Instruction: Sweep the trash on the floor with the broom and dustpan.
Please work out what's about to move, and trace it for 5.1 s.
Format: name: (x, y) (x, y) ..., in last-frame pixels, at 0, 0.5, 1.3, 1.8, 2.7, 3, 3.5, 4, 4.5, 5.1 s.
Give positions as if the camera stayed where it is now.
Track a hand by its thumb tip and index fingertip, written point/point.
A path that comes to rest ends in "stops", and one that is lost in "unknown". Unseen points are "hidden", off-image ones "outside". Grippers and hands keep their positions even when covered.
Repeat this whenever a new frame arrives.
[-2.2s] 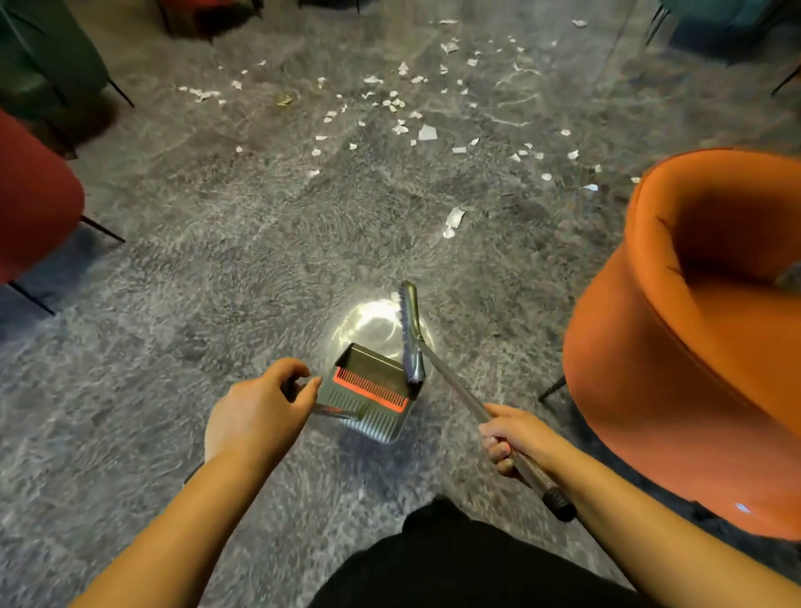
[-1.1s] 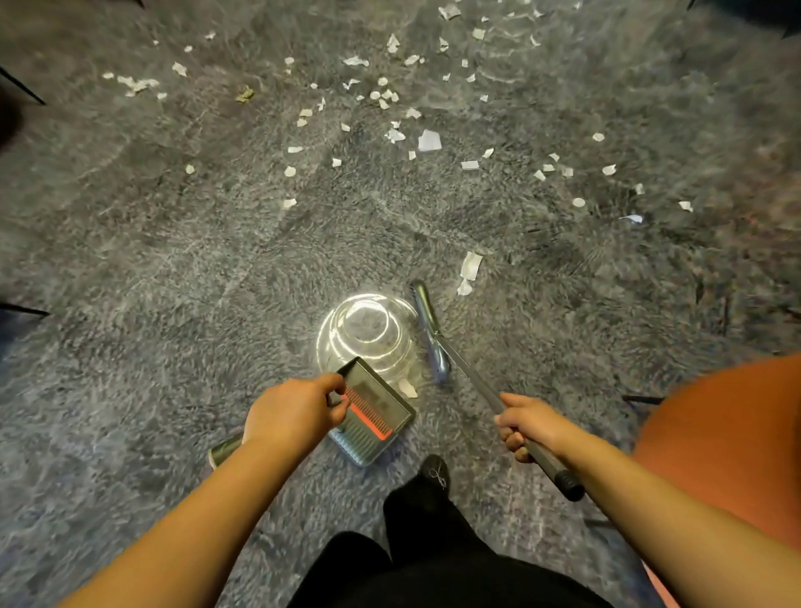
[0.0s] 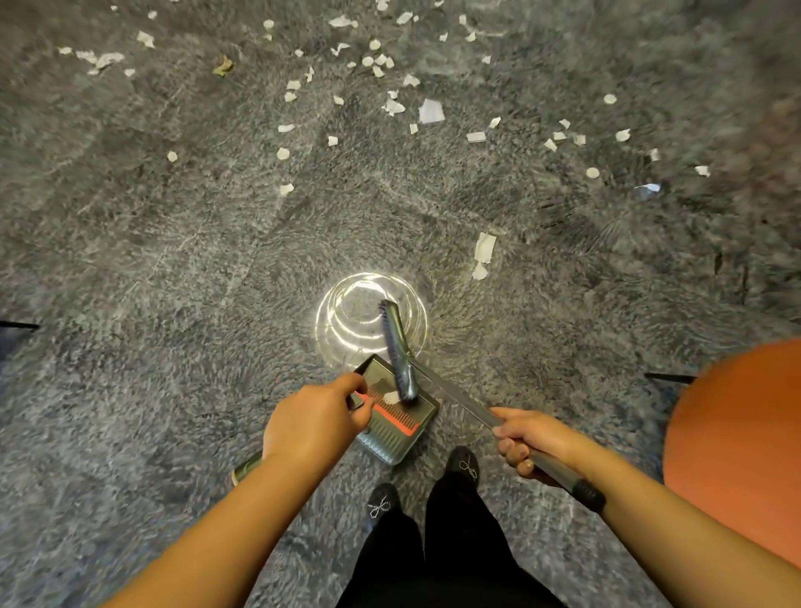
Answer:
grey long-handled broom: (419, 366) (485, 300) (580, 144) (566, 144) (524, 173) (533, 169) (548, 139) (558, 139) (526, 95) (335, 36)
green dustpan with orange comb: (394, 411) (437, 325) (496, 149) (513, 109) (515, 109) (516, 113) (524, 117) (531, 118) (498, 107) (311, 50)
small white paper scrap: (390, 397) (432, 325) (465, 219) (477, 200) hidden hidden hidden hidden hidden hidden
left hand: (370, 396)/(361, 384) (409, 312)/(398, 299) (482, 114)/(477, 110) (515, 85)/(507, 80) (502, 96)/(496, 93) (499, 104)/(494, 101) (502, 109)/(495, 104) (512, 107)/(504, 103) (474, 91)/(460, 87) (271, 35)/(254, 33)
right hand: (497, 436)/(483, 414) (546, 382)/(538, 360) (621, 196)/(622, 195) (588, 181)/(586, 183) (563, 213)/(552, 216) (572, 221)/(560, 220) (579, 213)/(578, 204) (583, 204)/(586, 207) (589, 172)/(584, 163) (423, 91)/(416, 83)

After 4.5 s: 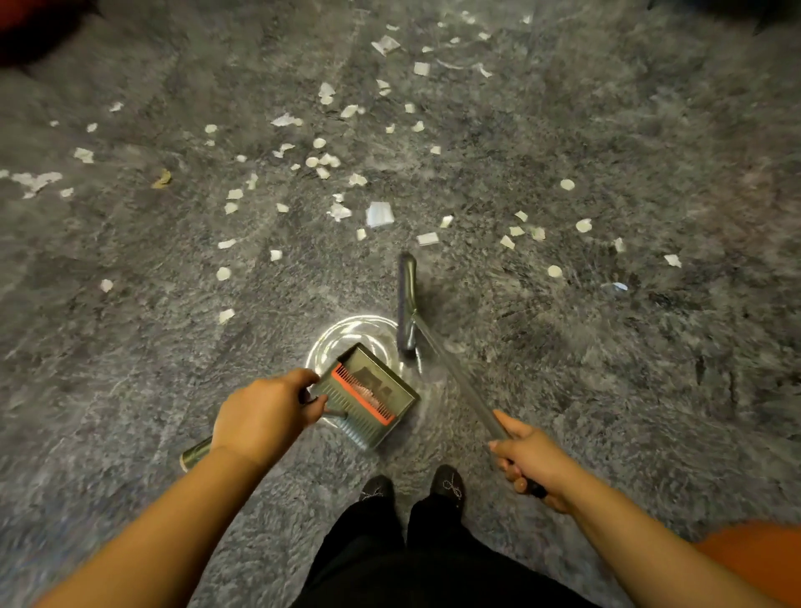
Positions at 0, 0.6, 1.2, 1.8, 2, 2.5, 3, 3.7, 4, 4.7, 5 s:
grey long-handled broom: (421, 326) (179, 294) (87, 246) (96, 219) (122, 198) (155, 155) outside outside outside outside outside
green dustpan with orange comb: (364, 397) (110, 375) outside outside (11, 213) (19, 175) outside outside outside outside outside
left hand: (328, 392)/(318, 372) (45, 382)/(32, 367) outside outside outside outside outside outside outside outside outside
right hand: (493, 447)/(494, 410) (281, 363)/(283, 332) (165, 277)/(173, 261) (153, 231)/(156, 230) (179, 216)/(177, 215) (189, 185)/(199, 185) (40, 178)/(30, 162) outside outside (17, 96)/(18, 94) outside

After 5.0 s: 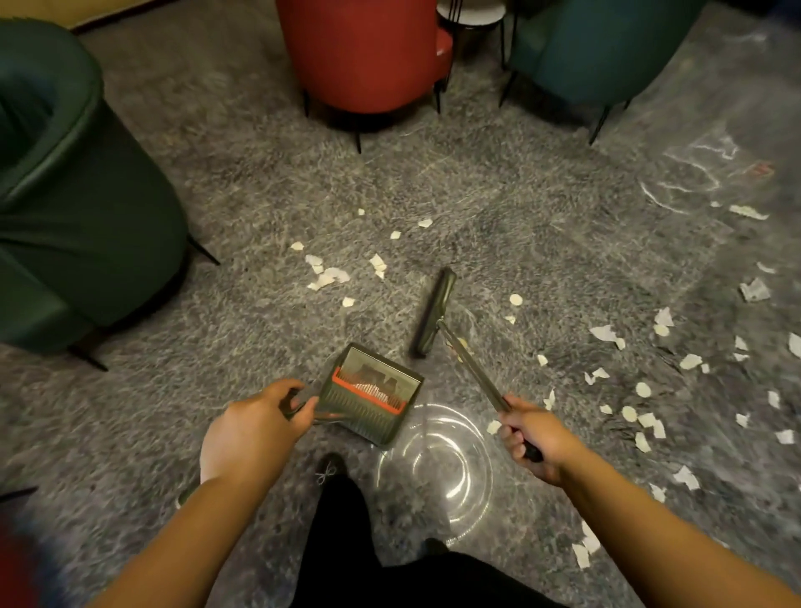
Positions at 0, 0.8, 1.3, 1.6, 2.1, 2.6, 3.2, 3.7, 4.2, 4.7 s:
grey long-handled broom: (448, 333) (356, 198) (350, 163) (303, 170) (245, 173) (267, 159) (251, 177) (242, 159) (257, 129) (252, 148)
green dustpan with orange comb: (369, 395) (254, 237) (253, 184) (241, 171) (224, 179) (207, 177) (214, 179) (203, 177) (201, 154) (209, 146)
curved white paper scrap: (332, 276) (332, 276) (332, 276) (279, 171) hidden hidden hidden hidden hidden hidden
left hand: (313, 399)/(300, 383) (223, 221)/(217, 220) (227, 163)/(222, 165) (226, 145)/(222, 147) (213, 149)/(209, 151) (190, 168)/(190, 165) (201, 167)/(201, 165) (177, 159)/(174, 160) (181, 140)/(175, 144) (193, 127)/(189, 131)
right hand: (501, 420)/(499, 396) (388, 255)/(386, 247) (379, 196)/(374, 191) (334, 200)/(329, 193) (293, 198)/(294, 195) (311, 186)/(306, 180) (292, 211)/(291, 204) (285, 185)/(292, 185) (298, 156)/(291, 149) (291, 151)/(285, 159)

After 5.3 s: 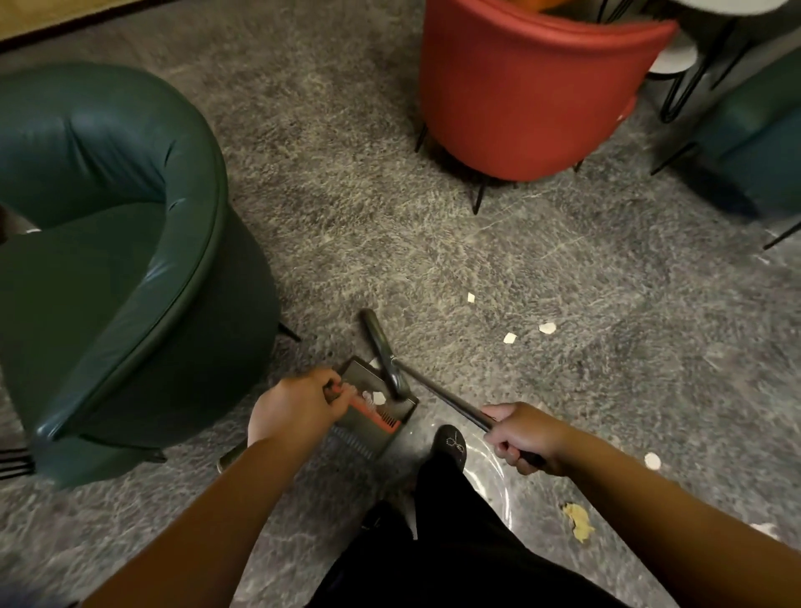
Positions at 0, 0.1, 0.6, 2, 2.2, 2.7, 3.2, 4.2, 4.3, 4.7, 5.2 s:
grey long-handled broom: (404, 367) (404, 361) (396, 328) (505, 316) (534, 293) (571, 270) (631, 279) (651, 298) (649, 296) (640, 294) (596, 289)
green dustpan with orange comb: (370, 409) (367, 413) (362, 394) (458, 352) (494, 314) (543, 252) (582, 261) (608, 262) (611, 261) (611, 259) (589, 270)
rounded white paper scrap: (547, 328) (547, 328) (547, 328) (547, 328) (547, 328) (547, 328) (566, 314) (675, 241) (675, 241) (671, 239) hidden
small square white paper scrap: (509, 338) (509, 338) (509, 338) (509, 338) (509, 338) (509, 338) (509, 338) (509, 338) (509, 338) (509, 338) (544, 326)
left hand: (347, 386)/(334, 382) (341, 398)/(328, 393) (338, 403)/(330, 400) (421, 348)/(409, 332) (461, 312)/(449, 299) (512, 251)/(501, 243) (555, 246)/(548, 236) (599, 243)/(591, 235) (602, 241)/(593, 233) (606, 237)/(598, 231) (601, 236)/(590, 227)
right hand: (490, 436)/(481, 405) (483, 433)/(476, 401) (453, 414)/(452, 421) (560, 428)/(551, 408) (582, 386)/(565, 373) (622, 346)/(606, 337) (667, 387)/(663, 371) (651, 390)/(654, 375) (653, 378)/(653, 370) (654, 370)/(645, 361) (629, 373)/(622, 356)

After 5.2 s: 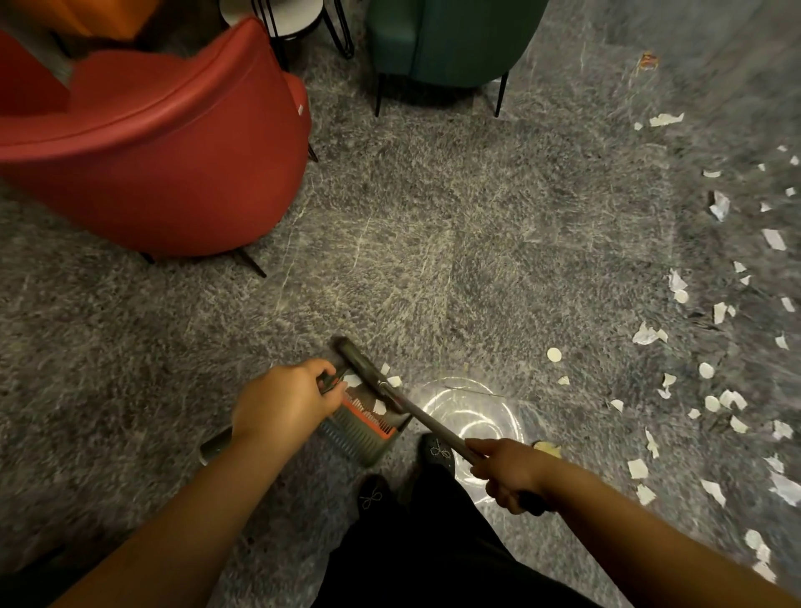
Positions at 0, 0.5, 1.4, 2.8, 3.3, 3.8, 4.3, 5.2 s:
grey long-handled broom: (392, 394) (399, 353) (382, 372) (779, 452) (792, 444) (699, 405) outside (783, 540)
green dustpan with orange comb: (364, 420) (355, 421) (351, 426) (734, 437) (789, 455) (751, 457) outside outside
yellow crumpled scrap: (546, 449) (546, 449) (546, 449) (546, 449) (546, 449) (546, 449) (546, 449) (777, 584)
left hand: (345, 378)/(330, 362) (335, 389)/(323, 375) (329, 393)/(316, 380) (696, 419)/(681, 391) (743, 422)/(724, 394) (726, 448)/(703, 415) outside/(780, 435) (790, 605)/(758, 566)
right hand: (478, 462)/(460, 458) (470, 426)/(453, 405) (469, 451)/(457, 433) outside outside (782, 496)/(756, 469) outside outside

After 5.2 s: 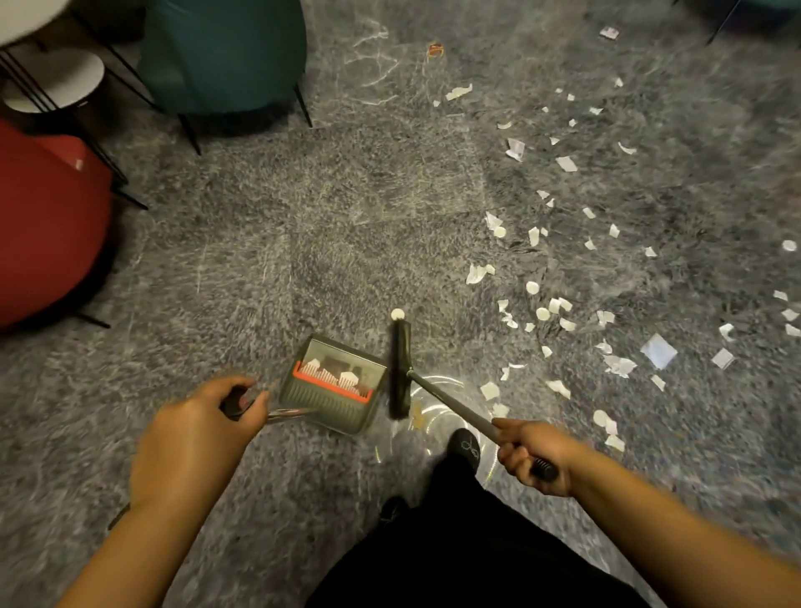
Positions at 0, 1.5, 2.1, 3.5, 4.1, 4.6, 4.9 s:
grey long-handled broom: (419, 380) (489, 271) (410, 273) (603, 193) (674, 216) (591, 176) (577, 169)
green dustpan with orange comb: (333, 386) (448, 315) (349, 290) (528, 188) (580, 176) (571, 164) (556, 159)
yellow crumpled scrap: (418, 416) hidden hidden (543, 354) stops
left hand: (264, 401)/(249, 382) (380, 326)/(363, 311) (303, 303)/(292, 288) (506, 170)/(499, 164) (576, 151)/(572, 150) (579, 140)/(572, 140) (565, 135)/(558, 135)
right hand: (500, 442)/(488, 429) (568, 330)/(555, 319) (466, 306)/(459, 303) (630, 250)/(622, 247) (683, 272)/(685, 266) (607, 232)/(606, 227) (597, 214)/(588, 224)

